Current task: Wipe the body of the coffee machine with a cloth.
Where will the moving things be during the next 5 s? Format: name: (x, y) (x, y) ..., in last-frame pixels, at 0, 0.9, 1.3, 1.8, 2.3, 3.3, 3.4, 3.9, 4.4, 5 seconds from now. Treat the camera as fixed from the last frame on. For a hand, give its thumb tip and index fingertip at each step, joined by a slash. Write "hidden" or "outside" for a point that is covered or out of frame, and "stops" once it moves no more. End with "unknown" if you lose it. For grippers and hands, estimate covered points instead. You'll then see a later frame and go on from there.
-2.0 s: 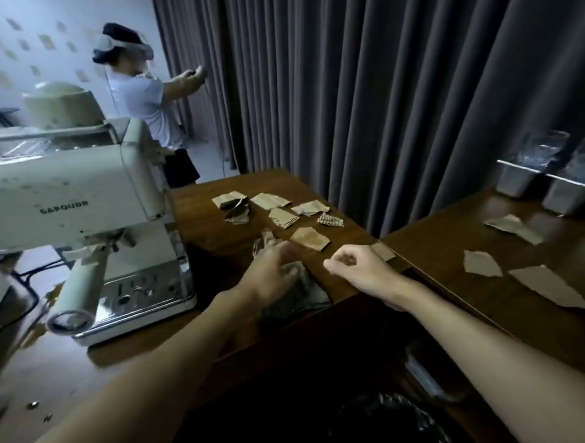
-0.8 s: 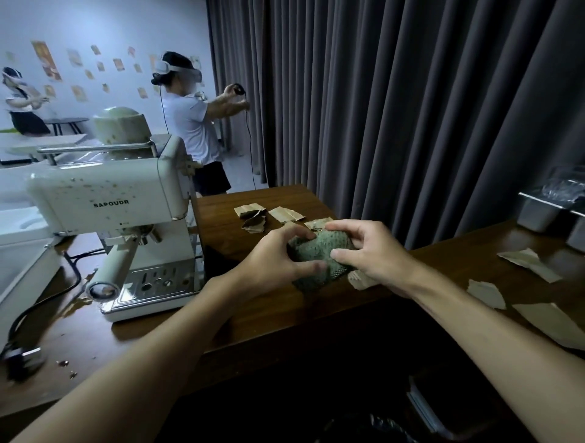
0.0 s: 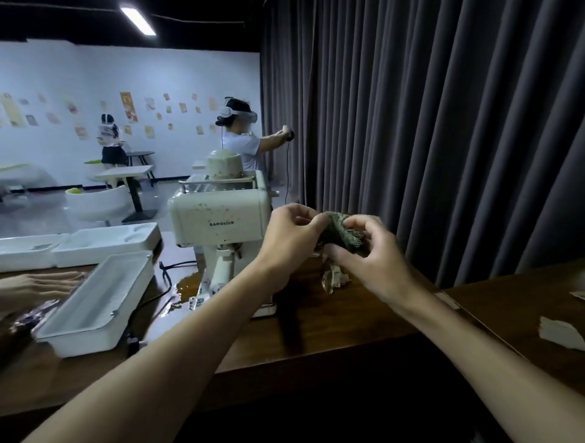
green knitted cloth: (340, 235) (245, 203) (278, 195) (256, 198) (286, 194) (231, 215) (235, 213) (268, 218) (266, 219) (285, 206)
left hand: (324, 214)/(324, 222) (186, 239)/(200, 175) (225, 240)/(233, 171) (232, 242)/(236, 175) (232, 239)/(233, 175) (215, 204)/(230, 173) (215, 207)/(230, 174) (224, 214)/(231, 174) stops
right hand: (324, 247)/(338, 225) (254, 217)/(254, 196) (278, 207)/(286, 187) (247, 210)/(261, 189) (277, 200)/(290, 184) (233, 226)/(235, 218) (240, 224)/(240, 217) (273, 223)/(275, 218) (272, 226)/(272, 220) (284, 202)/(294, 194)

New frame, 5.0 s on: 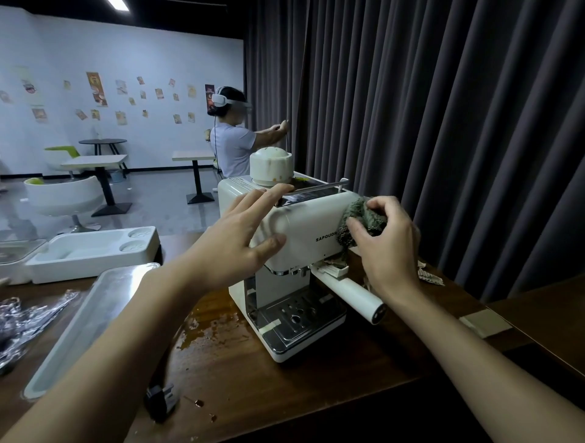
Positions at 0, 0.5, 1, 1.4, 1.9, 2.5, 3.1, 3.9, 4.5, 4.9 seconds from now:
green knitted cloth: (360, 222) (332, 212) (303, 233) (323, 226) (334, 230) (361, 228) (324, 242) (302, 226) (318, 246) (347, 229)
left hand: (284, 233)/(289, 181) (280, 239)/(290, 181) (271, 245)/(291, 183) (267, 242)/(294, 182) (275, 239)/(291, 183) (282, 239)/(289, 185) (282, 242)/(290, 185) (269, 235)/(289, 184) (273, 244)/(290, 183) (272, 246)/(291, 183)
right hand: (350, 216)/(364, 206) (325, 225)/(330, 195) (294, 247)/(300, 225) (315, 235)/(320, 214) (322, 235)/(331, 224) (353, 232)/(361, 222) (319, 248)/(327, 239) (293, 237)/(294, 210) (313, 256)/(322, 247) (337, 232)/(346, 217)

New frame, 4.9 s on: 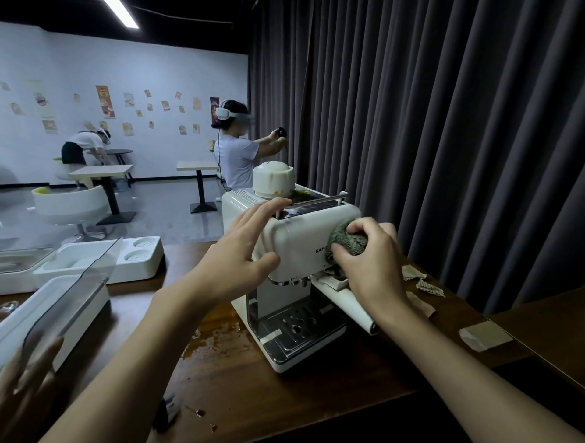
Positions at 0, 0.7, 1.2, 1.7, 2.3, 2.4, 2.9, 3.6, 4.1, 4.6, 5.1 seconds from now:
green knitted cloth: (346, 241) (362, 221) (348, 216) (371, 222) (363, 242) (363, 240) (359, 238) (351, 237) (310, 233) (302, 230) (298, 225)
white espresso coffee machine: (287, 267) (287, 267) (287, 267) (291, 265) (293, 268) (292, 269) (292, 268) (303, 268) stops
left hand: (273, 258)/(292, 197) (276, 249)/(290, 198) (281, 247)/(290, 197) (303, 218)/(302, 188) (301, 206)/(283, 205) (309, 214)/(297, 200) (313, 205)/(298, 216) (279, 200)/(275, 212) (267, 201)/(266, 211) (251, 209)/(270, 186) (253, 214)/(263, 189)
right hand: (336, 244)/(345, 230) (354, 224)/(360, 206) (346, 223)/(343, 201) (364, 230)/(360, 211) (350, 246)/(353, 231) (350, 244)/(354, 229) (348, 248)/(347, 230) (346, 247)/(341, 226) (306, 246)/(306, 219) (295, 245)/(296, 213) (290, 239)/(292, 214)

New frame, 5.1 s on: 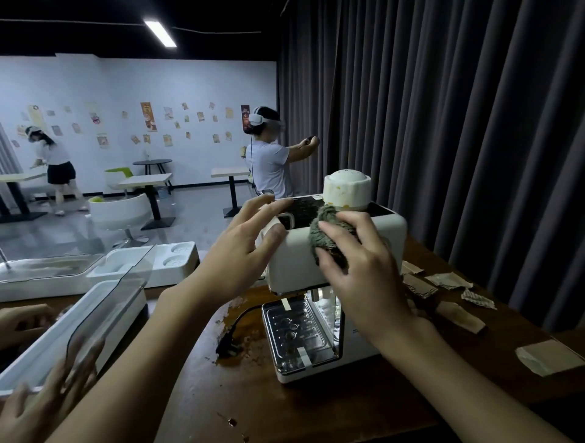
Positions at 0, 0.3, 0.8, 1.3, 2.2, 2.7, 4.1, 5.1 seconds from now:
green knitted cloth: (329, 234) (348, 230) (392, 226) (355, 235) (318, 261) (330, 266) (375, 291) (409, 259)
left hand: (282, 223)/(292, 197) (285, 223)/(293, 201) (286, 226)/(295, 203) (281, 224)/(289, 195) (283, 233)/(290, 200) (284, 233)/(291, 202) (328, 248)/(327, 219) (326, 249)/(322, 222)
right hand: (321, 248)/(323, 222) (345, 244)/(343, 220) (378, 227)/(389, 208) (347, 249)/(352, 217) (310, 278)/(316, 255) (320, 278)/(330, 256) (369, 309)/(370, 289) (402, 274)/(409, 255)

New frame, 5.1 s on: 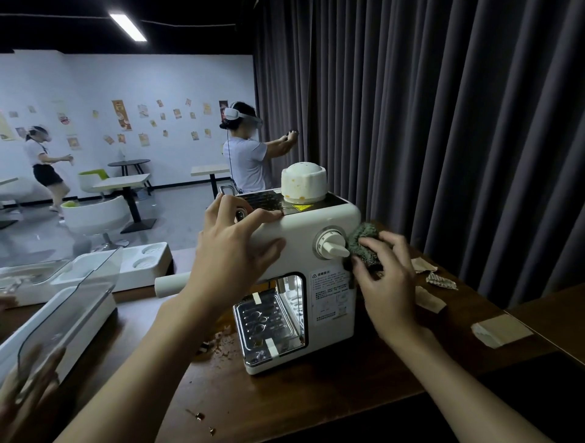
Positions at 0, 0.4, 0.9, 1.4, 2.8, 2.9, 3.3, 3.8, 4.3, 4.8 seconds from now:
green knitted cloth: (365, 247) (344, 277) (335, 284) (341, 289) (342, 313) (341, 314) (332, 327) (342, 327) (335, 336) (334, 340)
left hand: (280, 241)/(277, 215) (281, 241)/(277, 215) (281, 241)/(279, 212) (282, 242)/(280, 212) (276, 263)/(269, 221) stops
right hand: (359, 261)/(365, 242) (335, 282)/(342, 268) (317, 295)/(332, 277) (325, 296)/(339, 280) (322, 320)/(344, 304) (326, 322)/(343, 306) (321, 330)/(334, 317) (330, 330)/(341, 314) (324, 339)/(341, 324) (324, 345)/(337, 332)

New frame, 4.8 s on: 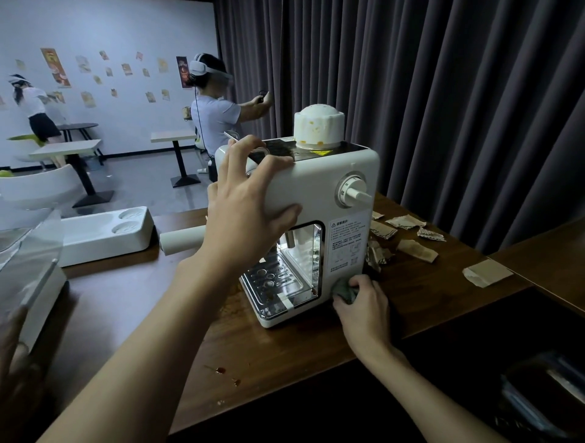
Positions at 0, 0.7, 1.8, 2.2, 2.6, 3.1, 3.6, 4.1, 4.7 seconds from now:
green knitted cloth: (345, 290) (284, 323) (301, 328) (283, 335) (292, 323) (361, 291) (350, 284) (358, 273) (370, 256)
right hand: (335, 295)/(346, 282) (271, 319)/(287, 300) (294, 329)/(293, 314) (274, 342)/(281, 309) (288, 332)/(290, 307) (356, 296)/(363, 278) (344, 284)/(352, 266) (350, 274)/(358, 258) (361, 255)/(372, 238)

